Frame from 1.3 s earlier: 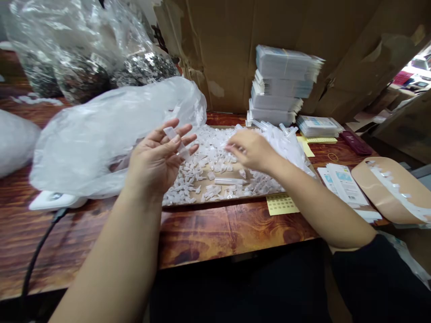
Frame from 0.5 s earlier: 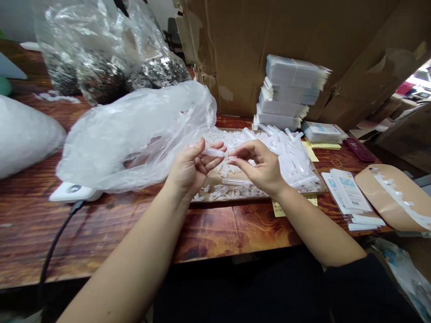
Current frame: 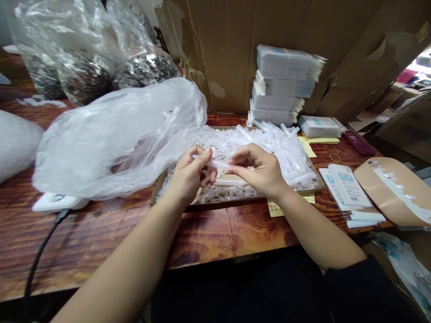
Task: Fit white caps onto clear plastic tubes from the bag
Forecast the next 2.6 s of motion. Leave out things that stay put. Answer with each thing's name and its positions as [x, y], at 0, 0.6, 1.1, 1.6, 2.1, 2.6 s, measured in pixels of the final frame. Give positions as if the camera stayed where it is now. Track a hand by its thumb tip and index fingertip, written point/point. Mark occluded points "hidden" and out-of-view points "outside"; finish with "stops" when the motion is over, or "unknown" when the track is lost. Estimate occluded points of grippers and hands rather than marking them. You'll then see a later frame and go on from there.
left hand: [218, 150]/[204, 160] [225, 154]/[207, 162] [228, 155]/[209, 164] [206, 140]/[198, 152] [217, 146]/[207, 156] [214, 147]/[205, 157]
right hand: [224, 167]/[230, 163] [237, 169]/[236, 177] [229, 174]/[240, 179] [239, 161]/[235, 159] [229, 163]/[221, 162] [226, 158]/[232, 163]

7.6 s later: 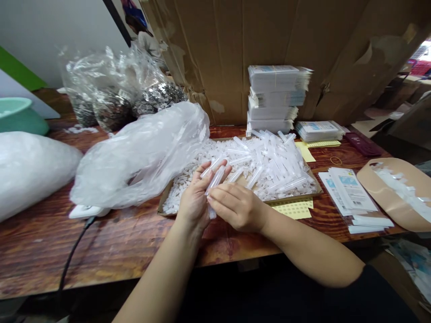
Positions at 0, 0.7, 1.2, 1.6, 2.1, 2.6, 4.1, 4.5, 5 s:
bunch of clear plastic tubes: [214, 179] [213, 182] [215, 185] [214, 186] [210, 188] [187, 177] [225, 195] [228, 191] [228, 189]
left hand: [217, 171]/[208, 167] [212, 167]/[210, 173] [215, 171]/[212, 179] [214, 174]/[213, 181] [205, 175]/[206, 180] [179, 163]/[180, 175] [217, 183]/[216, 193] [221, 179]/[221, 189] [222, 177]/[220, 188]
right hand: [212, 204]/[209, 205] [228, 179]/[231, 178] [228, 176]/[231, 175] [226, 181]/[231, 180] [221, 178]/[225, 181] unknown

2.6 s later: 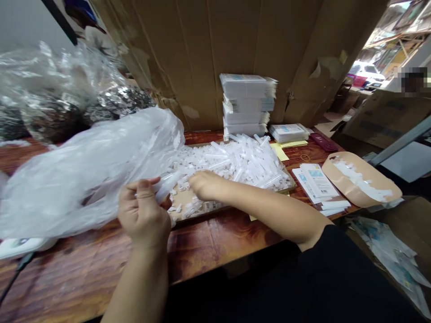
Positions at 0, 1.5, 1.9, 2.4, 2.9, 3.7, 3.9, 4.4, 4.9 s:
bunch of clear plastic tubes: [164, 187] [206, 200] [209, 196] [210, 195] [223, 160] [231, 162] [229, 160] [218, 157] [192, 131]
left hand: [153, 173]/[154, 186] [197, 189]/[197, 200] [201, 185]/[202, 196] [202, 183]/[201, 195] [224, 142]/[214, 158] [231, 155]/[222, 158] [228, 143]/[220, 156] [218, 145]/[210, 148] [190, 112]/[194, 121]

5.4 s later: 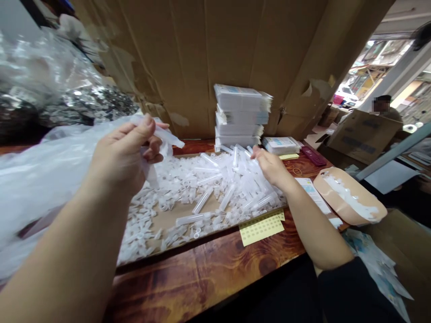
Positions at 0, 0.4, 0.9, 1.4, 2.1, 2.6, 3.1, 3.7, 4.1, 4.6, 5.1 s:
bunch of clear plastic tubes: [159, 139] [20, 113] [9, 111] [169, 143] [221, 169] [222, 175] [215, 174] [160, 147] [172, 163] [217, 174] [218, 175]
left hand: [153, 121]/[164, 126] outside/[7, 97] outside/[8, 85] [178, 145]/[170, 144] [222, 168]/[225, 169] [233, 176]/[227, 179] [226, 177]/[225, 177] [164, 143]/[156, 146] [190, 155]/[173, 162] [224, 170]/[211, 175] [223, 170]/[209, 177]
right hand: [255, 144]/[249, 160] [176, 191]/[181, 193] [149, 233]/[144, 244] [151, 237]/[145, 242] [242, 166]/[241, 167] [241, 175]/[240, 177] [232, 178]/[234, 179] [200, 202]/[197, 208] [217, 170]/[219, 166] [230, 168]/[234, 186] [232, 171]/[235, 183]

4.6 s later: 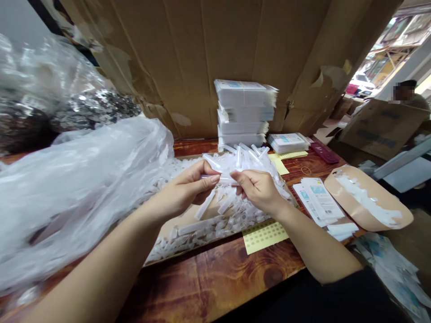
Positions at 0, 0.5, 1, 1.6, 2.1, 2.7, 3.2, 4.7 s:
bunch of clear plastic tubes: [217, 179] [219, 180] [217, 180] [163, 173] [89, 141] [177, 182] [186, 191] [154, 170]
left hand: [224, 175]/[211, 180] [224, 175]/[210, 181] [229, 175]/[214, 180] [174, 164]/[176, 137] [66, 97]/[44, 82] [141, 127]/[155, 147] [150, 133]/[171, 162] [128, 132]/[127, 149]
right hand: [231, 173]/[236, 191] [233, 175]/[238, 188] [229, 177]/[236, 186] [249, 154]/[252, 163] [170, 218]/[169, 222] [193, 193]/[184, 192] [203, 200]/[196, 203] [193, 191]/[189, 187]

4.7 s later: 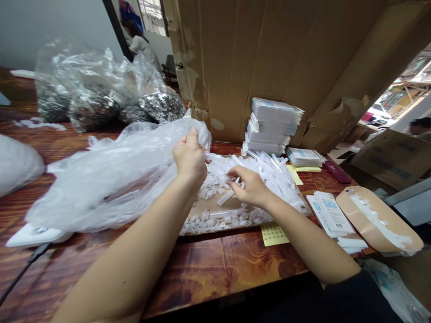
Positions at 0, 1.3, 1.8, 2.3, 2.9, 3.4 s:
bunch of clear plastic tubes: [204, 160] [237, 176] [235, 179] hidden hidden hidden
left hand: [194, 129]/[193, 141] [220, 148]/[223, 162] [221, 146]/[222, 165] unknown
right hand: [226, 182]/[223, 179] [235, 176]/[238, 182] [236, 173]/[240, 183] [262, 163]/[263, 169] [227, 181]/[230, 181] [198, 176]/[194, 181]

